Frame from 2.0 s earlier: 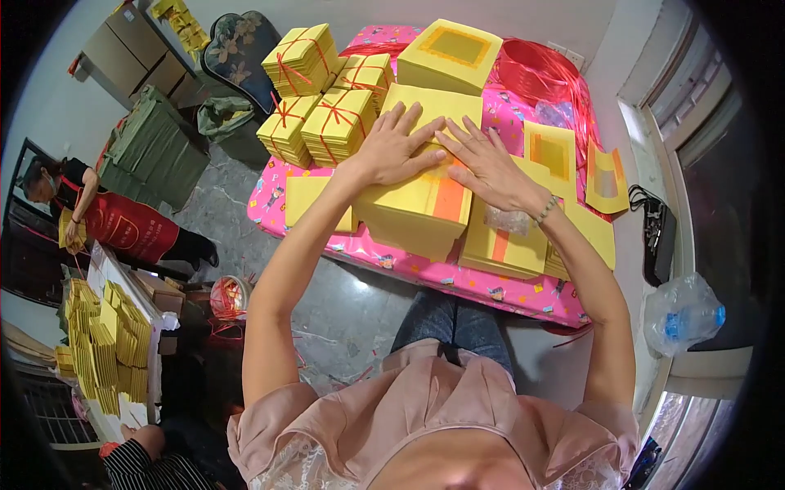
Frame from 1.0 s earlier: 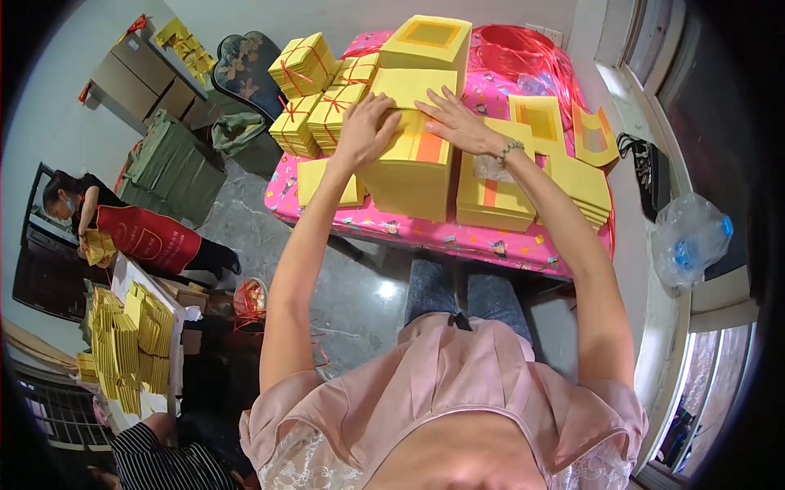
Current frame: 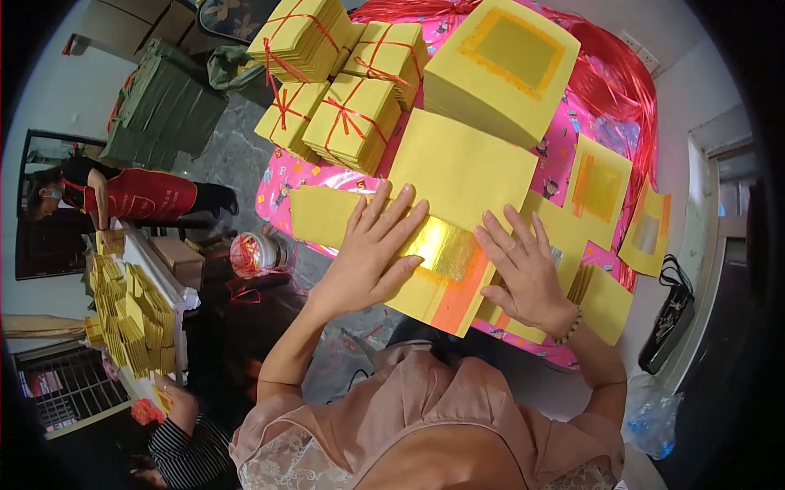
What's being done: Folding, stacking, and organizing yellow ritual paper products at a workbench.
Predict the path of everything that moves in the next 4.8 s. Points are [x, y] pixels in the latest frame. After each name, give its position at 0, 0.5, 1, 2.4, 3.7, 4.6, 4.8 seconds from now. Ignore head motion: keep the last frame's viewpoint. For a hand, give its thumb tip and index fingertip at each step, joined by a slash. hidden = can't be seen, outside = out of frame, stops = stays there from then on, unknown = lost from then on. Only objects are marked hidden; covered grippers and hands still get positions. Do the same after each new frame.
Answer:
yellow joss paper sheets with gold foil: [461, 171] [461, 167] [465, 160] [295, 208] [346, 217] stops
left hand: [417, 259]/[423, 204] [415, 255]/[423, 202] [425, 213]/[402, 205] [302, 222]/[308, 216] [347, 236]/[319, 206] [349, 252]/[343, 217] [331, 252]/[337, 222]
right hand: [478, 291]/[479, 231] [471, 258]/[465, 221] [471, 226]/[472, 210] [343, 182]/[355, 166] [398, 208]/[398, 202] [366, 243]/[381, 215] [365, 245]/[382, 217]

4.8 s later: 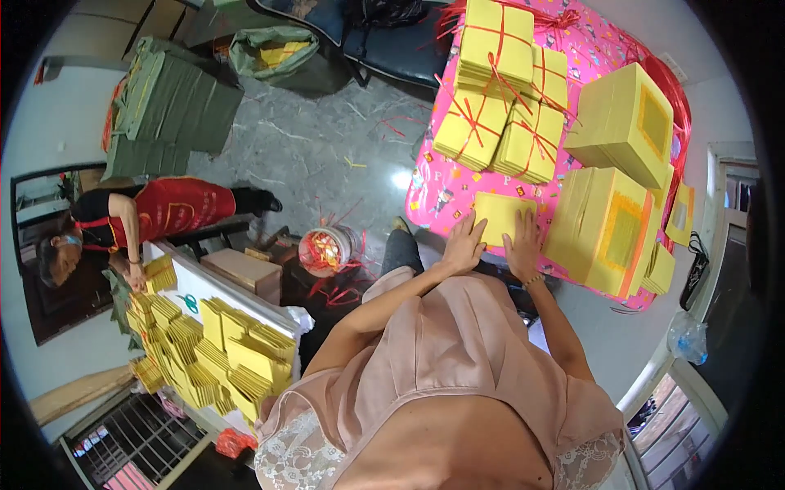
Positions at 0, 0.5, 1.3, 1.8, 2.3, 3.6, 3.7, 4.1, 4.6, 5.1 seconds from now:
bundle of red ribbon strips: [546, 20] [546, 20] [546, 20] [526, 4] [532, 25] outside outside outside outside outside
left hand: [482, 248]/[483, 219] [366, 191]/[373, 180] [389, 58]/[398, 55] [519, 14]/[519, 15] [554, 41]/[550, 35] outside outside outside outside/[466, 6] outside/[468, 11]
right hand: [504, 236]/[520, 212] [464, 217]/[464, 204] [426, 78]/[419, 62] [422, 47]/[426, 32] [418, 59]/[426, 50] outside outside outside outside/[460, 16] outside/[450, 3]

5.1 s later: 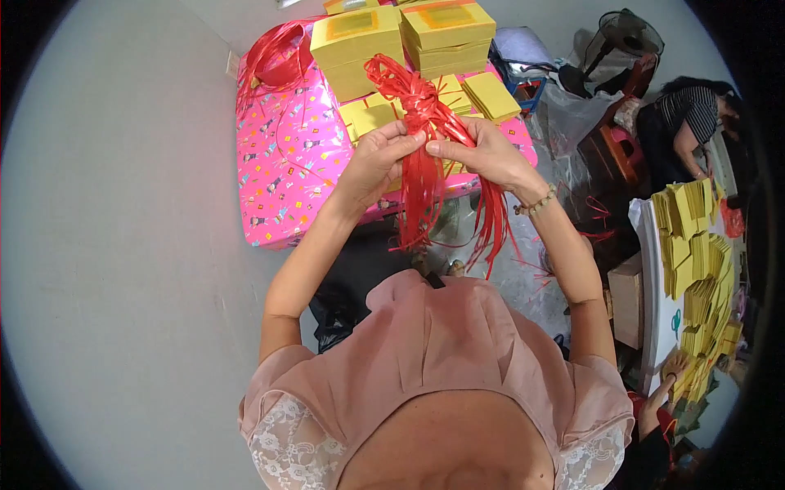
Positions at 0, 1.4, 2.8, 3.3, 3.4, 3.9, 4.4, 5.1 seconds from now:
bundle of red ribbon strips: [426, 132] [490, 155] [524, 177] [518, 192] [521, 194] [546, 196] [575, 223] [627, 229]
left hand: [418, 133]/[430, 125] [491, 176]/[480, 183] [501, 192]/[506, 169] [500, 184]/[502, 177] [504, 184]/[504, 181] [521, 194]/[523, 186] [565, 200]/[582, 174] [623, 220]/[610, 223]
right hand: [430, 138]/[429, 142] [507, 186]/[502, 191] [526, 190]/[540, 163] [535, 196]/[535, 191] [540, 192]/[538, 189] [566, 191]/[555, 189] [599, 214]/[596, 215] [619, 251]/[621, 254]

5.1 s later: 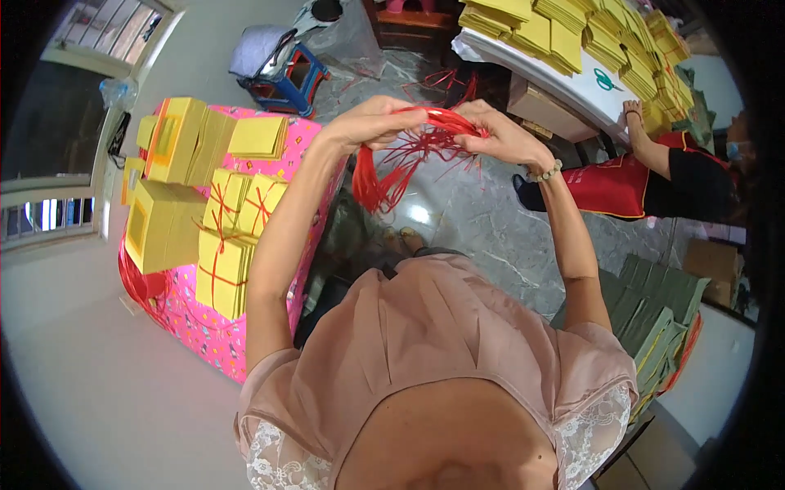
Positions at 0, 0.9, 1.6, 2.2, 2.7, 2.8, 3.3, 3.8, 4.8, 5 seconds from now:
bundle of red ribbon strips: [429, 126] [441, 93] [415, 49] [472, 77] [453, 77] [461, 85] [454, 98] [447, 101] stops
left hand: [421, 118]/[417, 132] [449, 66]/[446, 76] [432, 36]/[430, 36] [484, 69]/[490, 70] [482, 76]/[486, 79] [470, 77]/[468, 80] [455, 82]/[452, 82] [421, 110]/[415, 100] [399, 127]/[394, 127] [377, 93]/[371, 92]
right hand: [457, 138]/[466, 131] [448, 68]/[446, 76] [491, 99]/[495, 99] [483, 102]/[487, 108] [488, 133]/[490, 142] [488, 138]/[489, 148] [497, 187]/[502, 197] [529, 195]/[539, 202] [475, 126]/[473, 132] [453, 106]/[453, 112]

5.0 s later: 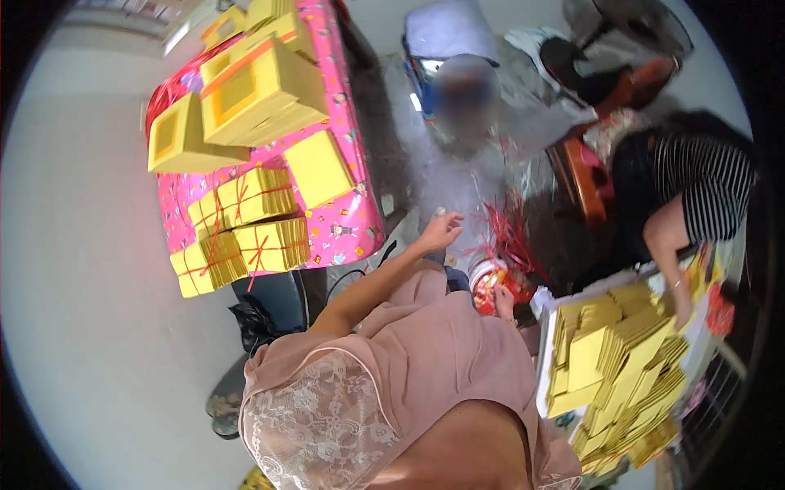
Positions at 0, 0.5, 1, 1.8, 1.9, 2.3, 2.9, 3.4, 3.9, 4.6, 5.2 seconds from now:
left hand: [459, 230]/[460, 218] [439, 169]/[438, 154] [388, 129]/[379, 120] [279, 78]/[264, 77] [277, 86]/[248, 103] [286, 89]/[279, 127] [289, 77]/[268, 112] [309, 65]/[288, 78] [308, 63]/[287, 79] [290, 83]/[276, 87] [277, 86]/[271, 96]
right hand: [496, 284]/[491, 286] [521, 214]/[520, 212] [468, 83]/[466, 82] [278, 27]/[269, 32] [269, 40]/[255, 45] [273, 65]/[257, 67] [261, 50]/[242, 61] [302, 37]/[278, 55] [300, 37]/[274, 50] [277, 49]/[275, 50] [264, 62]/[268, 63]

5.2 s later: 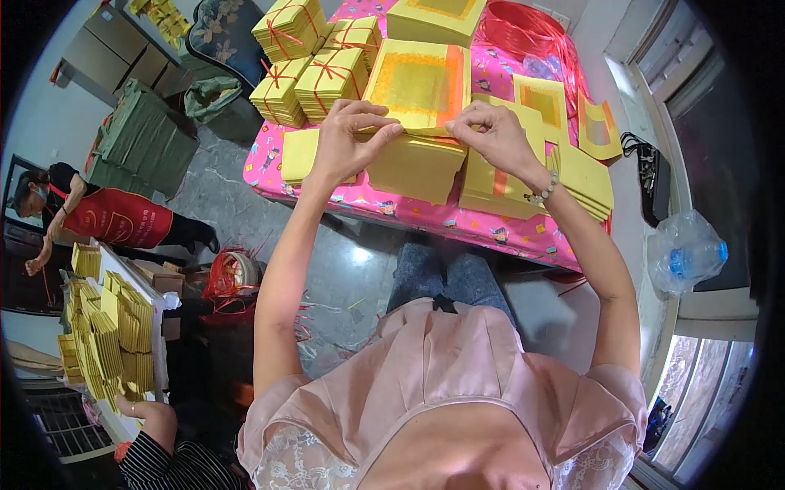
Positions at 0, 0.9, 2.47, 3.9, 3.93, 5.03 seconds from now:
yellow joss paper sheets with gold foil: [417, 88] [419, 71] [424, 75] [424, 70] [422, 70] [420, 64]
left hand: [397, 132]/[391, 122] [416, 102]/[419, 57] [441, 101]/[438, 60] [430, 106]/[434, 68] [428, 102]/[433, 68] [387, 66]/[385, 53]
right hand: [450, 127]/[456, 133] [455, 51]/[458, 73] [422, 50]/[419, 50] [435, 127]/[433, 85] [435, 127]/[432, 85] [448, 89]/[442, 75]

